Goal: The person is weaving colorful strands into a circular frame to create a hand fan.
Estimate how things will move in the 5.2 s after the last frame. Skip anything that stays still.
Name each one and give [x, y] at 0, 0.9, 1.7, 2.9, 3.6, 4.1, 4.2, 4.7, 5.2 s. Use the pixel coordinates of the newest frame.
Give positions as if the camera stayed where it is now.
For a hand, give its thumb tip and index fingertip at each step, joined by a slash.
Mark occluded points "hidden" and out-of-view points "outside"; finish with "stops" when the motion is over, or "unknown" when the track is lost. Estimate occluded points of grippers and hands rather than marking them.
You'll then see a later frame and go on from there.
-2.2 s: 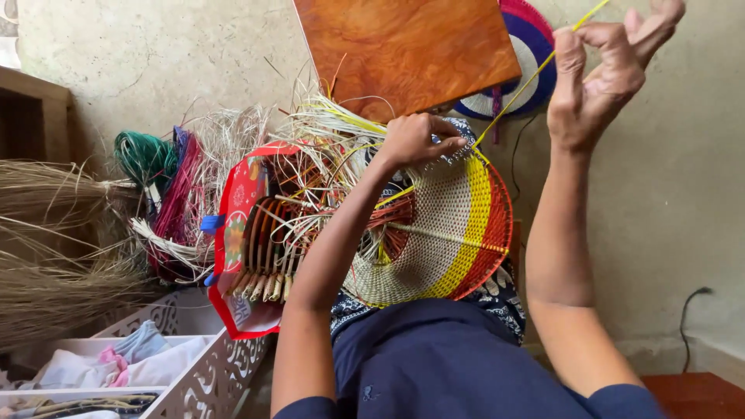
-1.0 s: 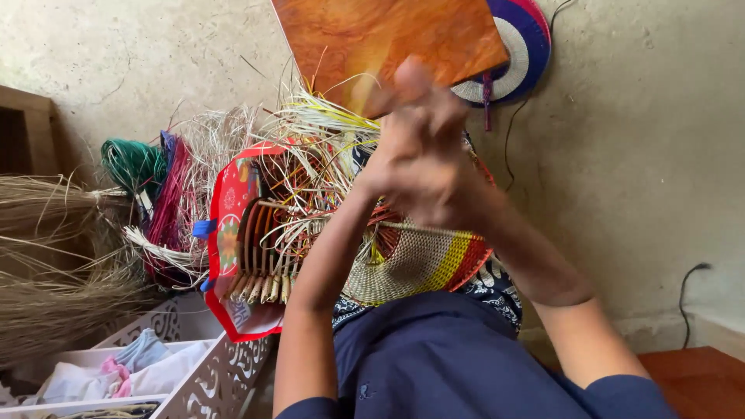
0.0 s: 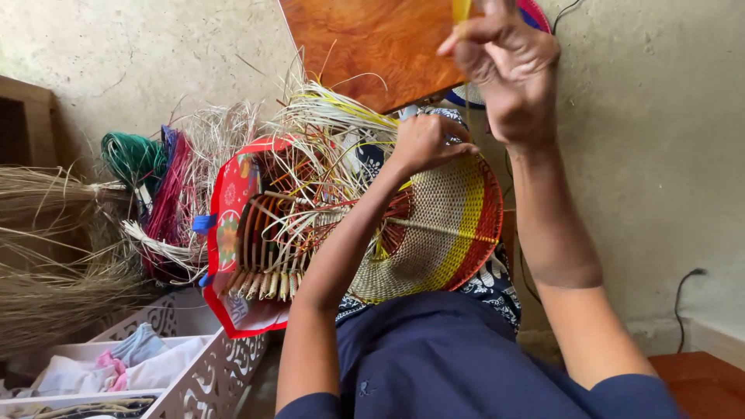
round woven hand fan: [406, 220] [402, 216] [398, 215] [391, 211] [402, 110] [375, 139] [360, 142] [362, 143] [380, 158]
left hand: [471, 151]/[461, 140] [431, 134]/[427, 130] [424, 103]/[417, 101] [391, 95]/[398, 94] [464, 324]/[464, 307] [425, 213]/[404, 194] [405, 211]/[392, 197] [395, 255]/[397, 237] [395, 250]/[391, 243]
right hand: [448, 60]/[447, 60] [465, 147]/[458, 138] [496, 131]/[508, 112] [429, 202]/[429, 197] [507, 95]/[503, 96] [438, 186]/[446, 173] [430, 186]/[434, 177] [564, 69]/[549, 67] [671, 69]/[635, 91]

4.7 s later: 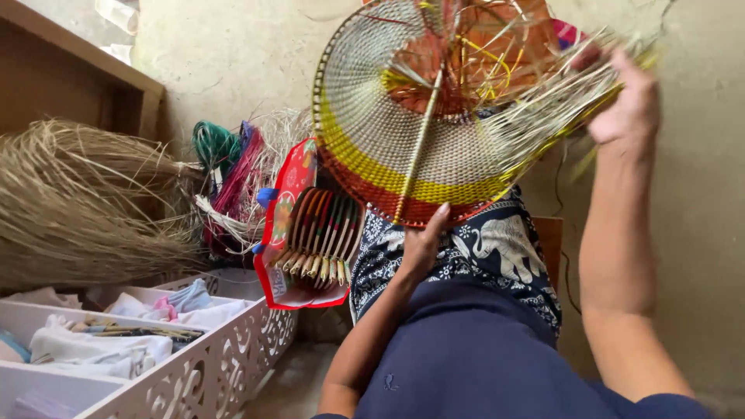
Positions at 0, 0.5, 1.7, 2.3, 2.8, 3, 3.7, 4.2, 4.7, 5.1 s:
round woven hand fan: [431, 107] [439, 138] [421, 147] stops
left hand: [446, 210]/[449, 199] [442, 220]/[439, 217] [440, 221]/[437, 211] [426, 221]/[429, 216] [428, 221]/[431, 219] [435, 218]/[437, 213] [443, 216]/[442, 218] [443, 216]/[443, 218] [443, 217]/[442, 217] [433, 216]/[430, 211]
right hand: [619, 51]/[605, 49] [728, 70]/[692, 92] [497, 194]/[497, 192] [577, 151]/[570, 159] [727, 163]/[735, 161] [607, 159]/[613, 147] [503, 184]/[505, 181] [494, 192]/[485, 189] [492, 195]/[489, 194] [523, 174]/[527, 175]

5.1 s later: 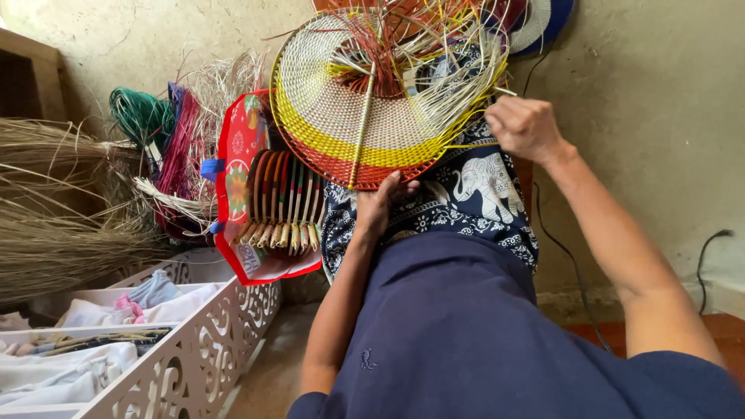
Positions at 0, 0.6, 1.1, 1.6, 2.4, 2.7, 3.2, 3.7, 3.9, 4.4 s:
left hand: [398, 174]/[395, 170] [397, 176]/[399, 169] [414, 173]/[398, 163] [405, 174]/[395, 163] [420, 175]/[401, 164] [404, 179]/[397, 164] [413, 168]/[397, 160] [406, 172]/[396, 164] stops
right hand: [487, 115]/[492, 115] [723, 64]/[717, 62] [585, 80]/[586, 72] [456, 145]/[461, 142] [477, 122]/[482, 119] [568, 81]/[560, 85] [479, 120]/[476, 121] [461, 136]/[460, 129] [458, 137]/[464, 135] [451, 138]/[455, 135]

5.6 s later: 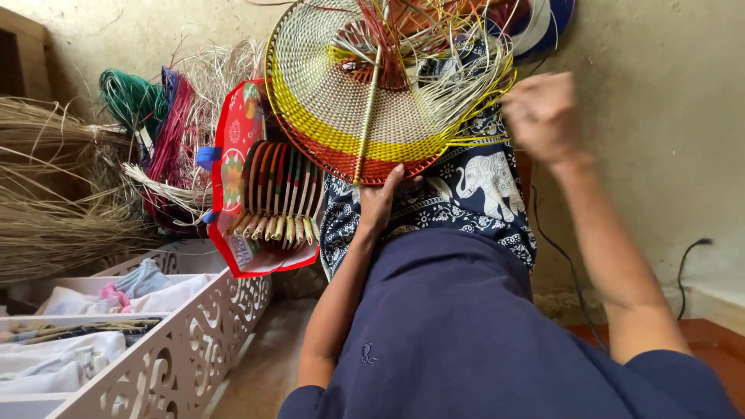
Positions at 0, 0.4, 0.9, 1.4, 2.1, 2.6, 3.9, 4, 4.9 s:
right hand: [514, 100]/[505, 105] [448, 130]/[447, 129] [448, 135]/[457, 135] [515, 79]/[514, 88] [613, 94]/[618, 65] [452, 128]/[452, 124] [538, 68]/[534, 76] [573, 63]/[571, 62] [442, 130]/[448, 128]

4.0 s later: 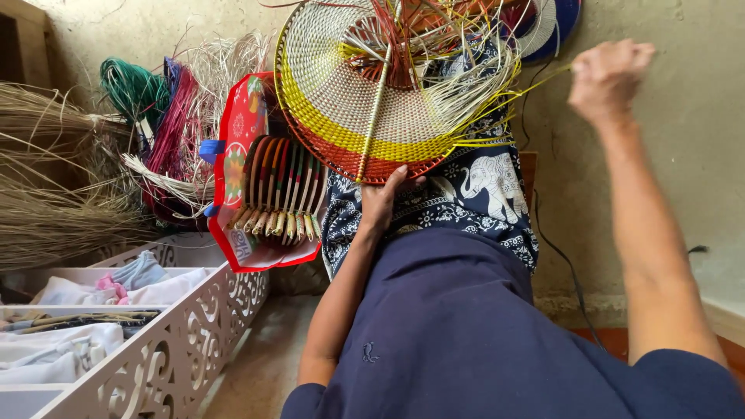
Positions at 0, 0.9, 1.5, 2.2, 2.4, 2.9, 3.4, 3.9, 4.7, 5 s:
round woven hand fan: [382, 85] [381, 83] [379, 87] [380, 86] [383, 85] [379, 86] [382, 87] [381, 87] [385, 89] [407, 104]
left hand: [403, 169]/[400, 157] [407, 165]/[398, 157] [406, 167]/[396, 157] [403, 169]/[404, 163] [403, 171]/[405, 163] [402, 167]/[403, 164] [405, 166]/[396, 157] [405, 168]/[396, 158] [404, 176]/[407, 168] [400, 207]/[401, 195]
right hand: [584, 64]/[582, 64] [450, 128]/[456, 126] [453, 126]/[459, 126] [510, 78]/[515, 98] [576, 51]/[573, 57] [498, 97]/[503, 103] [467, 128]/[470, 126] [455, 136]/[458, 129] [518, 112]/[523, 106] [530, 135]/[518, 128]

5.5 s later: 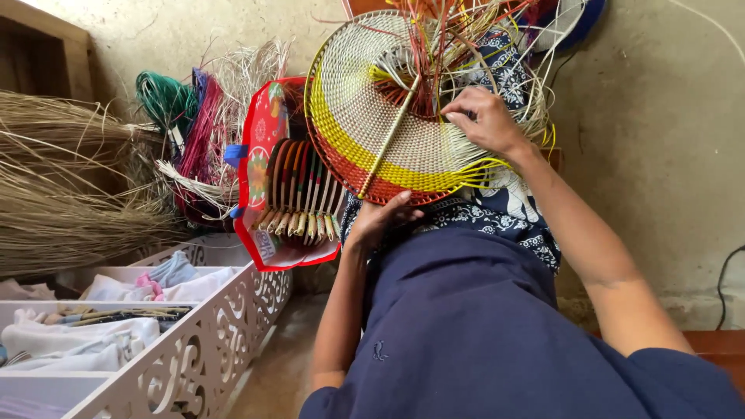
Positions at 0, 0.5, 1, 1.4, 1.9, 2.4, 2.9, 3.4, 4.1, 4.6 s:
left hand: [406, 196]/[404, 186] [394, 183]/[406, 185] [409, 192]/[416, 200] [410, 192]/[416, 198] [410, 194]/[418, 199] [407, 198]/[414, 203] [406, 196]/[414, 202] [412, 199]/[418, 204] [416, 199]/[420, 202] [428, 163]/[432, 169]
right hand: [447, 116]/[444, 114] [420, 109]/[429, 109] [419, 95]/[421, 100] [414, 97]/[419, 97] [415, 99]/[422, 100] [431, 98]/[441, 105] [426, 112]/[436, 111] [426, 105]/[437, 108] [431, 100]/[436, 105] [476, 156]/[491, 167]

